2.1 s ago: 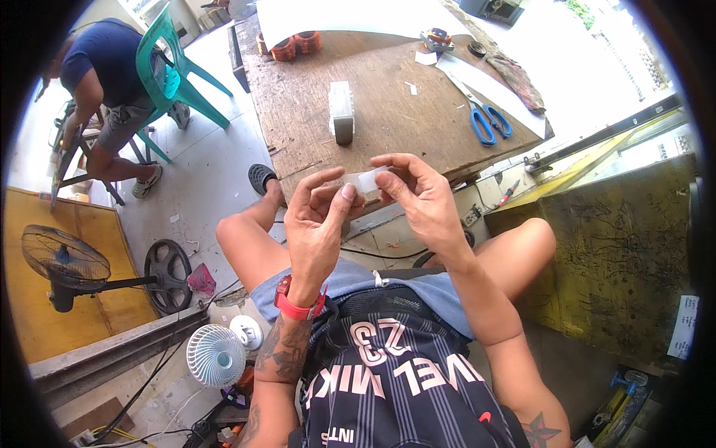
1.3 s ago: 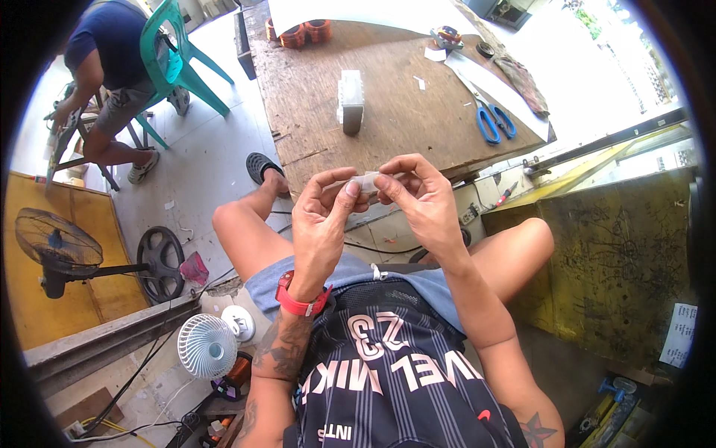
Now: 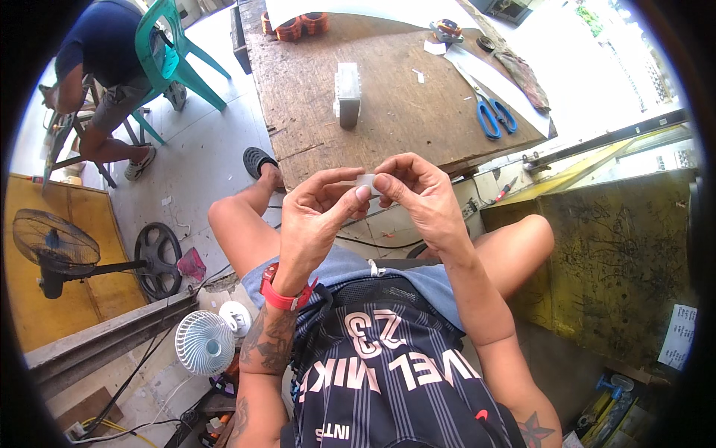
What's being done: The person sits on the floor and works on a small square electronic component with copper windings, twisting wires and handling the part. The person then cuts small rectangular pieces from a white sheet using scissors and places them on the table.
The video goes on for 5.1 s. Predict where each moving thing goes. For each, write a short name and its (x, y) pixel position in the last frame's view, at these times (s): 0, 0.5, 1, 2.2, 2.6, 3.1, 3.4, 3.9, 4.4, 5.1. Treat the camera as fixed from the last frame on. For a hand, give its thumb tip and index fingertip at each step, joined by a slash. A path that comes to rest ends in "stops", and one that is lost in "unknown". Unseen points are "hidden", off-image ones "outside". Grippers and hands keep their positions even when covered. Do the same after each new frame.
small white insulation paper piece: (367, 185) (361, 167) (351, 108) (369, 120) (375, 117) (375, 121) (375, 124) (374, 131) (347, 111) (357, 138)
blue-handled scissors: (479, 95) (479, 95) (481, 97) (388, 186) (392, 181) (394, 184) (392, 185) (390, 187) (410, 177) (420, 164)
left hand: (362, 192)/(359, 171) (351, 170)/(346, 159) (343, 111)/(333, 105) (358, 124)/(356, 116) (363, 120)/(362, 113) (364, 124)/(362, 117) (364, 125)/(363, 119) (363, 130)/(363, 124) (341, 113)/(331, 105) (348, 137)/(342, 131)
right hand: (377, 179)/(374, 174) (435, 138)/(442, 125) (493, 125)/(500, 118) (361, 207)/(374, 193) (365, 203)/(376, 189) (367, 205)/(378, 188) (367, 204)/(378, 190) (367, 204)/(374, 195) (385, 189)/(394, 186) (388, 181)/(394, 165)

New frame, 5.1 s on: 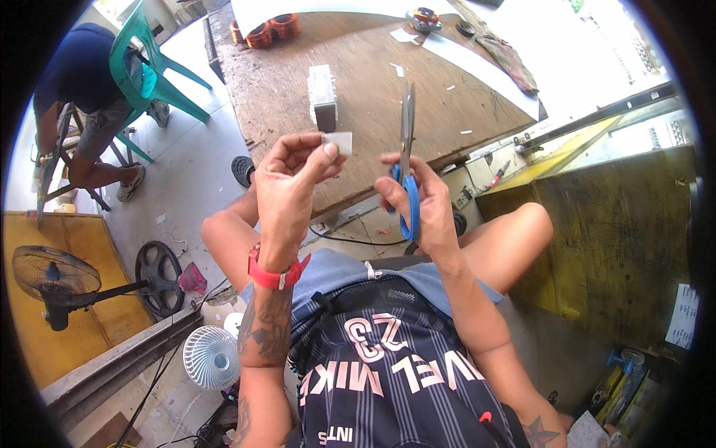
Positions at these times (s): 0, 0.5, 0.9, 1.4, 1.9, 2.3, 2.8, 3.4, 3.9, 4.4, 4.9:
small white insulation paper piece: (338, 143) (351, 178) (338, 168) (338, 171) (354, 197) (350, 180) (341, 177) (356, 194) (364, 169) (333, 173) (341, 177)
blue-handled scissors: (405, 164) (392, 149) (379, 220) (382, 222) (391, 168) (396, 163) (385, 223) (402, 192) (416, 155) (389, 210) (378, 226)
left hand: (328, 144)/(321, 137) (339, 177)/(335, 169) (323, 164)/(322, 159) (325, 168)/(324, 162) (348, 192)/(330, 157) (340, 180)/(334, 167) (334, 171)/(334, 164) (352, 190)/(341, 163) (353, 194)/(334, 170) (324, 170)/(323, 161) (332, 172)/(330, 164)
right hand: (373, 185)/(379, 166) (363, 180)/(367, 156) (360, 256)/(368, 230) (363, 256)/(372, 234) (370, 200)/(370, 173) (365, 191)/(371, 167) (364, 256)/(375, 230) (373, 224)/(375, 197) (380, 173)/(386, 153) (367, 237)/(374, 215) (359, 261)/(370, 236)

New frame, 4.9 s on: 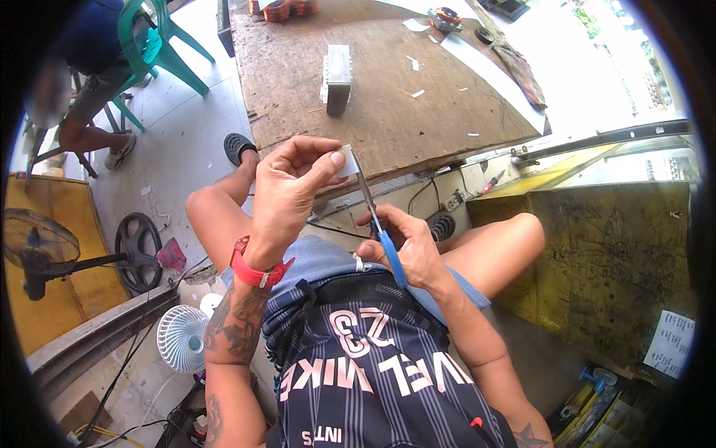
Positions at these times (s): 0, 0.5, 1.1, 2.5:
small white insulation paper piece: (345, 161) (345, 163) (348, 170) (345, 179)
blue-handled scissors: (375, 217) (374, 217) (394, 210) (393, 224)
left hand: (337, 155)/(334, 146) (337, 158)/(336, 148) (342, 163)/(341, 153) (344, 171)/(320, 138)
right hand: (353, 251)/(364, 226) (352, 251)/(364, 229) (365, 234)/(373, 217) (381, 261)/(381, 233)

